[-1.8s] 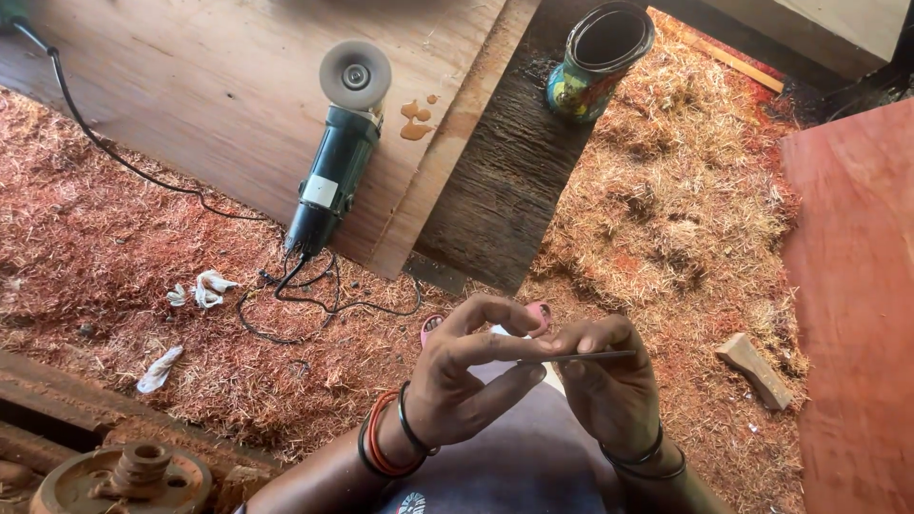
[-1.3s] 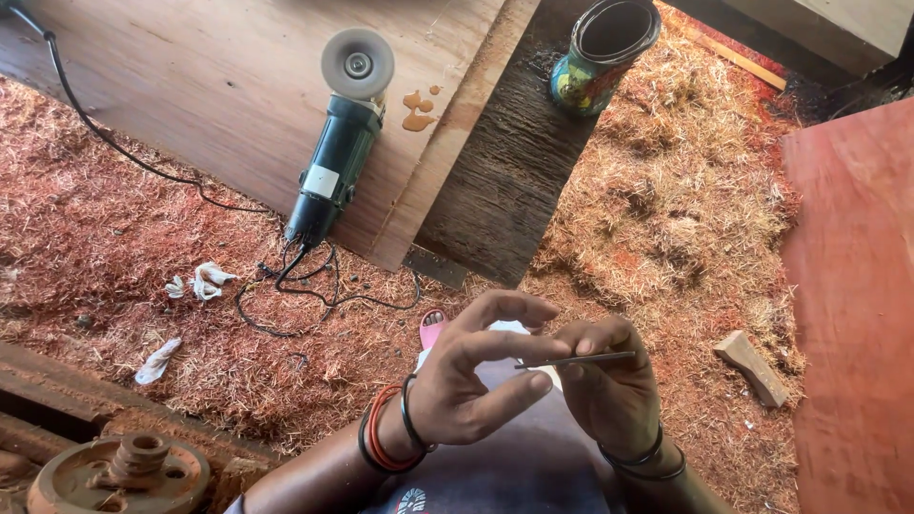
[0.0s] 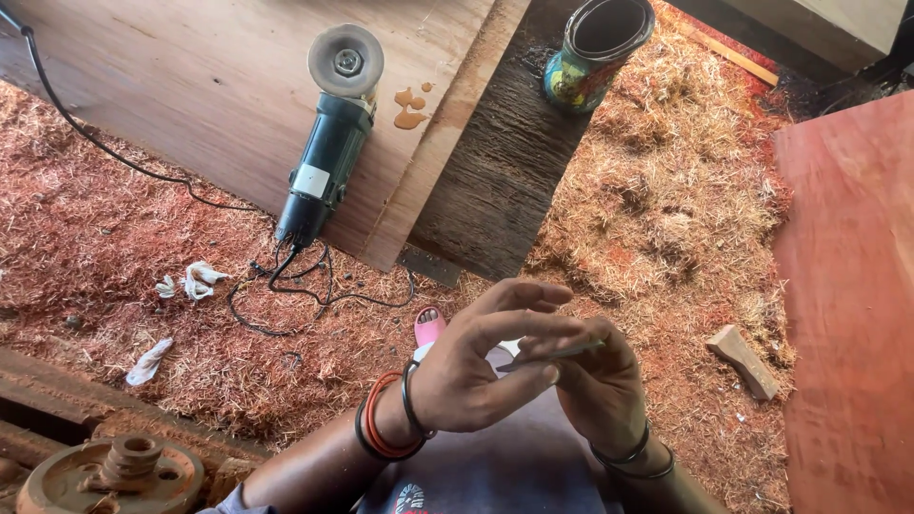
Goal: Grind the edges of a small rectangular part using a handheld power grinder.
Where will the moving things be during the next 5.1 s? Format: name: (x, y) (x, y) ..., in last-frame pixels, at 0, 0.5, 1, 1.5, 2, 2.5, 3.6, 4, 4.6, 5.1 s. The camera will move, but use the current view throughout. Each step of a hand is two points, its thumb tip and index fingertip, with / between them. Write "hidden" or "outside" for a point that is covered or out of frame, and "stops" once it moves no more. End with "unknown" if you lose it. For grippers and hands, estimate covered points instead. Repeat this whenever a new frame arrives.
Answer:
slotted metal planer blade: (560, 351) (563, 343) (571, 324) (563, 320) (562, 317) (566, 316) (597, 338) (593, 336) (603, 361) (599, 384)
left hand: (551, 370)/(579, 335) (558, 361)/(559, 286) (566, 357)/(522, 256) (562, 351)/(515, 255) (566, 349)/(514, 254) (569, 348)/(513, 253) (545, 365)/(554, 341) (541, 362)/(547, 336) (542, 378)/(531, 356) (536, 369)/(529, 354)
right hand: (564, 364)/(564, 341) (570, 352)/(579, 340) (557, 341)/(580, 325) (553, 334)/(574, 323) (555, 329)/(575, 321) (559, 326)/(578, 321) (603, 350)/(608, 332) (600, 350)/(606, 332) (608, 372)/(617, 352) (633, 394)/(628, 374)

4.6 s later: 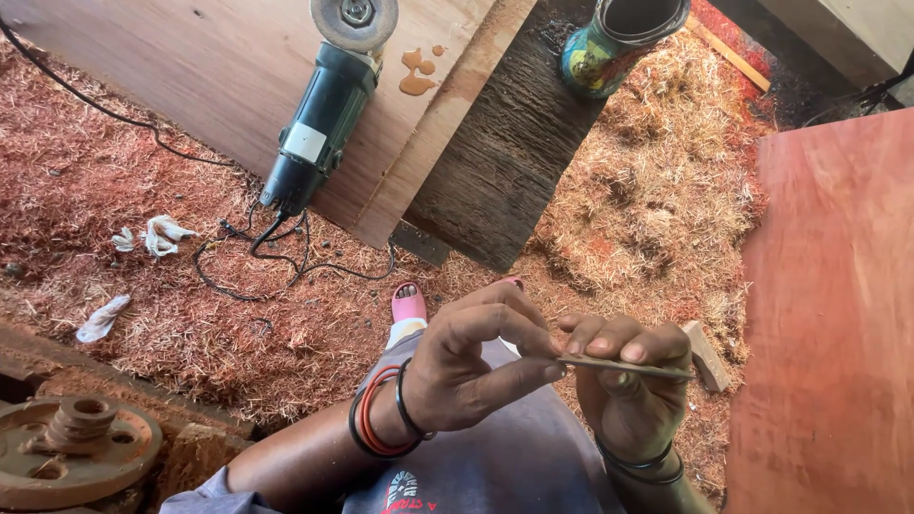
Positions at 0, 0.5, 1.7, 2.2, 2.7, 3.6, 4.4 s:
green angle grinder: (326, 97) (326, 97) (326, 97) (326, 97) (326, 97) (328, 111) (676, 264)
slotted metal planer blade: (621, 367) (615, 390) (589, 351) (573, 337) (480, 239) (487, 224) (487, 224)
left hand: (555, 379)/(547, 356) (549, 369)/(546, 354) (531, 371)/(542, 347) (525, 357)/(534, 329) (473, 259)/(466, 261) (336, 167)/(293, 142) (545, 332)/(558, 286)
right hand: (618, 375)/(629, 356) (643, 400)/(639, 380) (588, 362)/(602, 348) (577, 349)/(588, 335) (519, 300)/(527, 286) (458, 294)/(461, 271) (678, 240)/(640, 228)

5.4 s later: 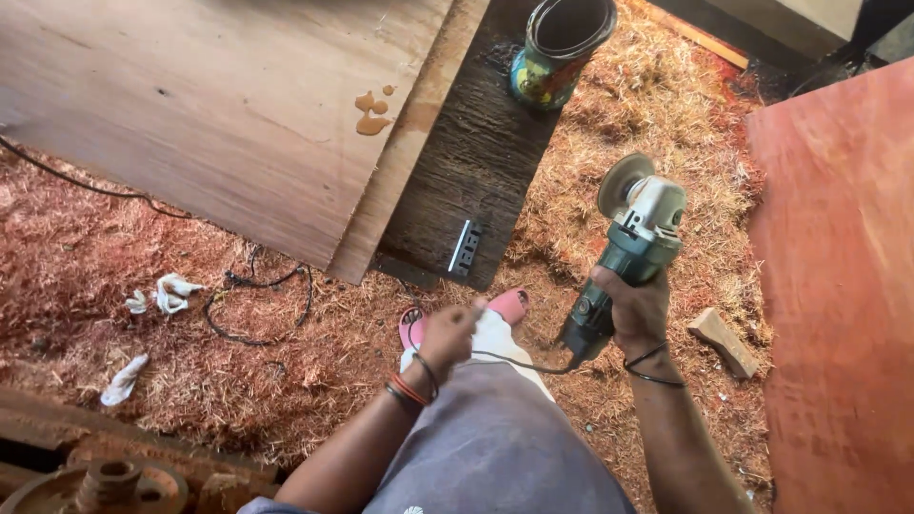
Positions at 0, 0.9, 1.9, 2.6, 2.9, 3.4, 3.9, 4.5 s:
green angle grinder: (626, 260) (580, 274) (526, 270) (493, 278) (496, 277) (504, 269) (514, 263) (524, 259)
slotted metal planer blade: (464, 248) (446, 272) (444, 259) (429, 263) (430, 262) (433, 260) (436, 256) (440, 255)
left hand: (486, 306)/(480, 329) (440, 283)/(431, 296) (445, 279)/(437, 275) stops
right hand: (598, 270)/(621, 241) (559, 291)/(578, 265) (531, 311)/(553, 259) (507, 324)/(538, 270) (508, 324)/(542, 271) (516, 320)/(548, 266) (523, 312)/(552, 258) (529, 308)/(559, 257)

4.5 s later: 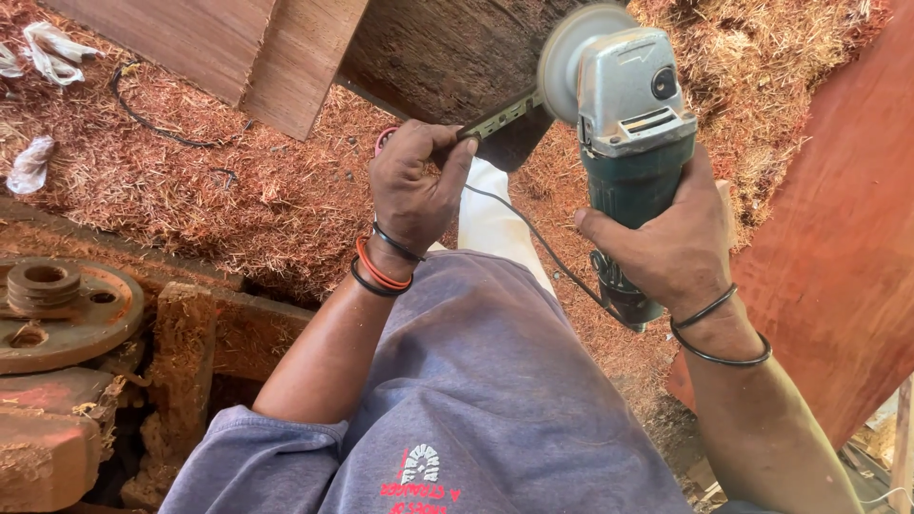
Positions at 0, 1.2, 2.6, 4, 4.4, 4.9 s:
green angle grinder: (634, 154) (619, 161) (600, 171) (631, 154) (624, 157) (590, 177)
right hand: (581, 217)/(644, 151) (571, 221)/(634, 154) (557, 231)/(620, 162) (579, 216)/(642, 147) (574, 217)/(640, 149) (547, 235)/(613, 167)

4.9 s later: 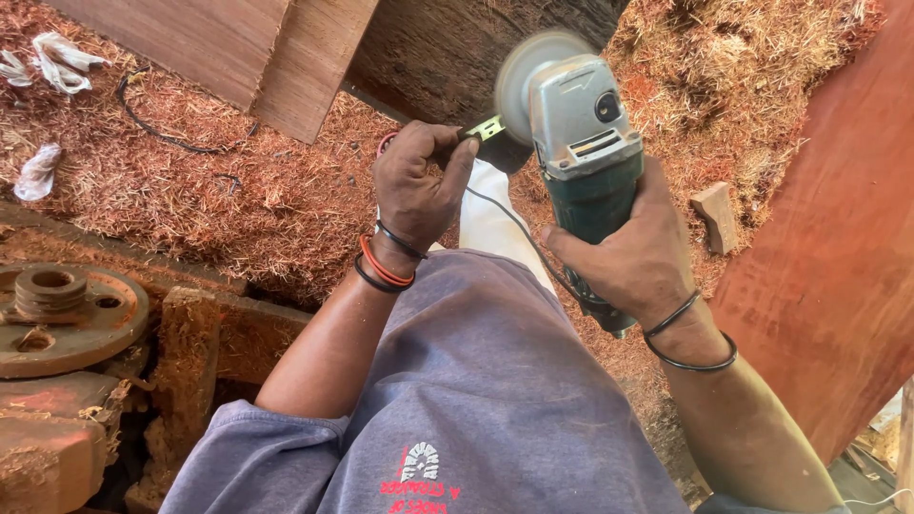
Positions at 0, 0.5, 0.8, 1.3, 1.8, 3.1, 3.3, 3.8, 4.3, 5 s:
green angle grinder: (588, 176) (583, 178) (600, 170) (620, 158) (630, 153) (584, 176) (596, 172) (626, 154) (696, 167) (704, 143)
slotted metal planer blade: (491, 127) (487, 129) (495, 123) (501, 121) (505, 120) (489, 130) (493, 125) (500, 120) outside outside
left hand: (471, 142)/(458, 141) (470, 142)/(459, 142) (470, 140)/(459, 141) (469, 142)/(460, 145) (469, 143)/(459, 145) (467, 143)/(458, 142) (466, 143)/(456, 145) (465, 143)/(454, 143) (331, 29)/(328, 35) outside
right hand: (547, 234)/(611, 166) (543, 237)/(607, 170) (556, 232)/(622, 164) (572, 220)/(636, 154) (580, 215)/(644, 148) (545, 236)/(609, 169) (554, 232)/(618, 163) (575, 217)/(632, 152) (643, 183)/(689, 139) (666, 147)/(701, 131)

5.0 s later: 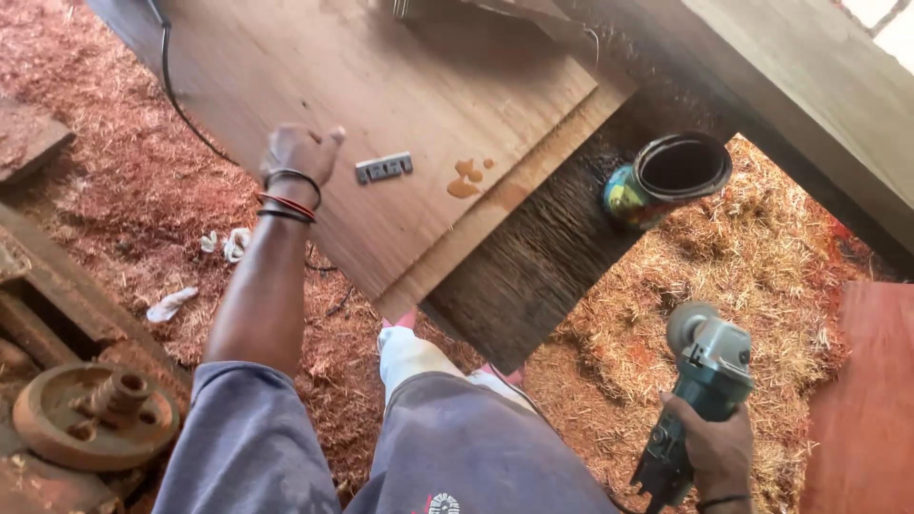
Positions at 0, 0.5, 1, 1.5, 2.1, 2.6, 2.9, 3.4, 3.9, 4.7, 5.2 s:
green angle grinder: (700, 400) (697, 462) (656, 459) (635, 472) (662, 454) (634, 427) (580, 409) (564, 401) (558, 401) (554, 406) (539, 415)
slotted metal planer blade: hidden outside outside (436, 63) (450, 375) (458, 385) (448, 380) stops
left hand: (343, 137)/(327, 151) outside outside unknown
right hand: (669, 398)/(698, 389) (670, 452)/(688, 450) (632, 441)/(648, 450) (616, 453)/(633, 460) (627, 453)/(657, 441) (599, 450)/(627, 415) (551, 440)/(585, 392) (535, 440)/(567, 389) (529, 442)/(567, 388) (526, 445)/(563, 392) (515, 456)/(559, 401)

